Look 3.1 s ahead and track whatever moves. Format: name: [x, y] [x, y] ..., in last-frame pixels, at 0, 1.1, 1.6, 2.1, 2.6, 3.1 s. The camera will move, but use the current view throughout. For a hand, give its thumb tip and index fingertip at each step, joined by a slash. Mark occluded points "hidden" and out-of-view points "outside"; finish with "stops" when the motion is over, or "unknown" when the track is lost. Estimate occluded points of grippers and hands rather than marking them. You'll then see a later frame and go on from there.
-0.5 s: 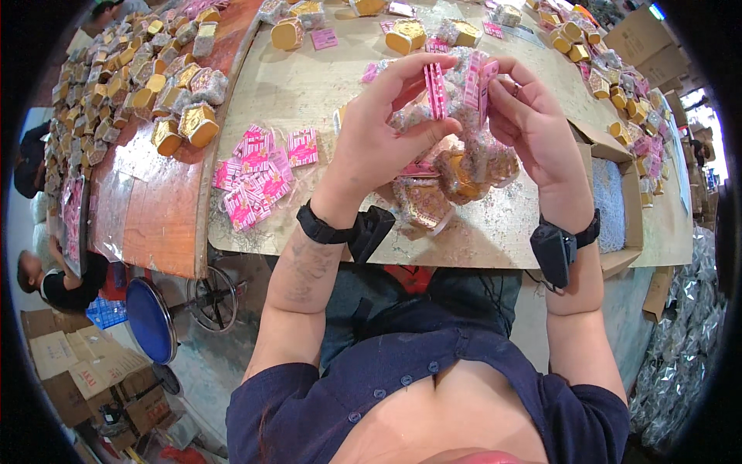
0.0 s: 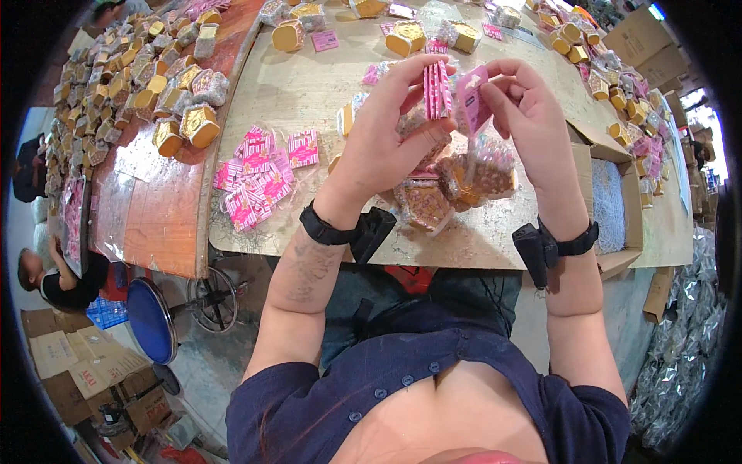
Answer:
bunch of bagged hexagonal boxes with pink tags: [427, 133] [412, 103] [442, 148] [459, 166] [461, 190] [472, 188]
bagged hexagonal box with pink tag: hidden [466, 182] [510, 160] [507, 178] [493, 200] [503, 191]
left hand: [454, 130]/[439, 62] [418, 94]/[374, 36] [458, 129]/[455, 75] [472, 159]/[473, 91] [476, 183]/[492, 124] [474, 175]/[487, 118]
right hand: [476, 89]/[474, 79] [465, 206]/[454, 175] [498, 202]/[509, 180] [532, 150]/[516, 132] [490, 149]/[485, 142] [597, 179]/[598, 177]

